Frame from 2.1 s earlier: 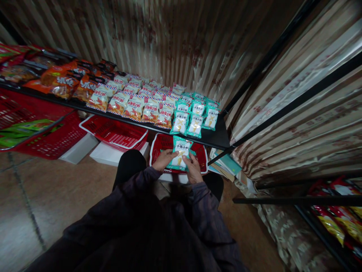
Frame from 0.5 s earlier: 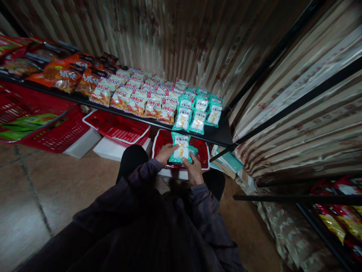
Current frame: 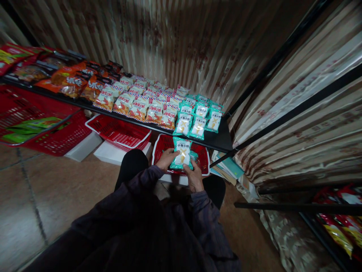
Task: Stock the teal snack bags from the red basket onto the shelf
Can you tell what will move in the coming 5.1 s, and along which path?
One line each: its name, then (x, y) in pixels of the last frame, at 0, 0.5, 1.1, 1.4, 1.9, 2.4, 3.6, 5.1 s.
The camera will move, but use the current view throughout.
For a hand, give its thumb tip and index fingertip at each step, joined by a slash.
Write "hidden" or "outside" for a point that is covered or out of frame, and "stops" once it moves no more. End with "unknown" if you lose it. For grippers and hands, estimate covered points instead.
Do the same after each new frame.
teal snack bag: (182, 153) (182, 154) (185, 152) (182, 153) (177, 155) (178, 164) (180, 157) (180, 157)
left hand: (182, 151)/(179, 151) (183, 152)/(179, 152) (181, 151)/(180, 147) (181, 147)/(181, 146) (176, 145)/(179, 146) (180, 153)/(181, 157) (183, 139)/(180, 145) (184, 155)/(181, 157)
right hand: (184, 164)/(186, 157) (185, 164)/(187, 157) (189, 167)/(188, 154) (184, 172)/(178, 158) (173, 174)/(173, 163) (192, 151)/(191, 154) (182, 163)/(183, 157) (188, 159)/(186, 158)

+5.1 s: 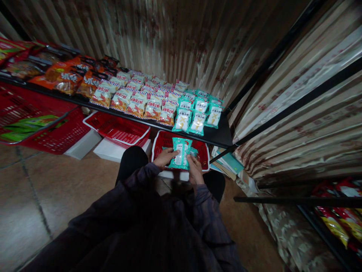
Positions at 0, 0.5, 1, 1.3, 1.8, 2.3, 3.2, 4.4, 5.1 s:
teal snack bag: (180, 153) (181, 153) (181, 151) (180, 153) (180, 149) (185, 147) (187, 152) (211, 134) (215, 122)
left hand: (184, 151)/(180, 153) (185, 150)/(182, 152) (183, 149)/(180, 151) (183, 150)/(179, 152) (181, 154)/(176, 147) (181, 155)/(182, 148) (177, 151)/(178, 146) (203, 142)/(201, 133) (210, 133)/(208, 123)

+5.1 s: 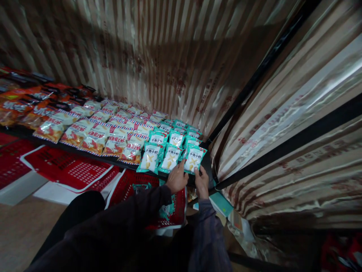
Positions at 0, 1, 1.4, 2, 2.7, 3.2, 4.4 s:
left hand: (186, 174)/(186, 160) (187, 177)/(185, 162) (187, 179)/(187, 162) (186, 179)/(187, 163) (187, 181)/(189, 164) (173, 184)/(177, 169) (169, 180)/(174, 165)
right hand: (196, 168)/(196, 164) (194, 165)/(200, 159) (194, 164)/(198, 158) (194, 164)/(198, 158) (194, 165)/(198, 160) (184, 170)/(185, 162) (173, 164)/(174, 160)

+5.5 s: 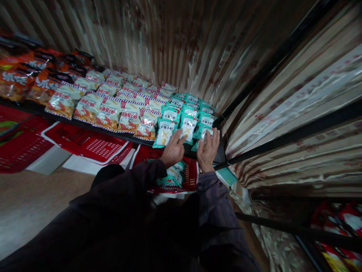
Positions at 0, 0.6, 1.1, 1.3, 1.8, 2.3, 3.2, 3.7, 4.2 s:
left hand: (182, 146)/(187, 135) (183, 140)/(188, 129) (183, 141)/(187, 130) (183, 141)/(187, 130) (184, 142)/(187, 130) (183, 143)/(186, 131) (141, 135)/(141, 122) (138, 132)/(136, 120) (133, 128)/(134, 117)
right hand: (202, 140)/(205, 130) (202, 136)/(205, 128) (196, 137)/(208, 129) (199, 134)/(209, 127) (195, 136)/(207, 128) (195, 138)/(210, 130) (146, 142)/(150, 127) (141, 134)/(144, 121) (139, 133)/(142, 121)

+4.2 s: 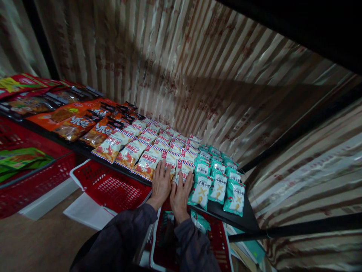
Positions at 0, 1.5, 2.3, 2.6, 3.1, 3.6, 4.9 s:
left hand: (168, 176)/(171, 165) (175, 178)/(179, 171) (178, 180)/(181, 171) (178, 181)/(182, 171) (192, 199)/(196, 187) (196, 198)/(200, 188) (185, 236)/(188, 233)
right hand: (175, 183)/(180, 171) (179, 185)/(185, 172) (180, 184)/(185, 172) (182, 186)/(185, 173) (201, 200)/(211, 189) (202, 197)/(208, 184) (206, 243)/(203, 234)

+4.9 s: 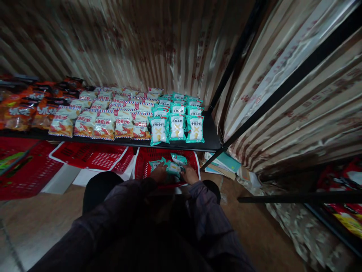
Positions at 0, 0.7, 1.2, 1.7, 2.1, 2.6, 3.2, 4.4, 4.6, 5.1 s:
teal snack bag: (173, 169) hidden hidden (178, 167) (176, 161) (169, 159) (165, 180) (165, 171) (165, 166) (167, 158)
left hand: (165, 171)/(168, 170) (177, 170)/(177, 165) (168, 172)/(173, 168) (165, 166)/(173, 159) (162, 172)/(168, 156) (155, 156)/(156, 148) (163, 173)/(165, 173) (157, 157)/(158, 162) (155, 150)/(157, 156) (156, 141)/(156, 147)
right hand: (182, 171)/(181, 167) (180, 164)/(179, 157) (174, 168)/(173, 166) (180, 163)/(180, 165) (184, 155)/(188, 148) (179, 152)/(183, 146) (160, 162)/(166, 162) (172, 150)/(174, 154) (179, 151)/(175, 153) (165, 173)/(170, 174)

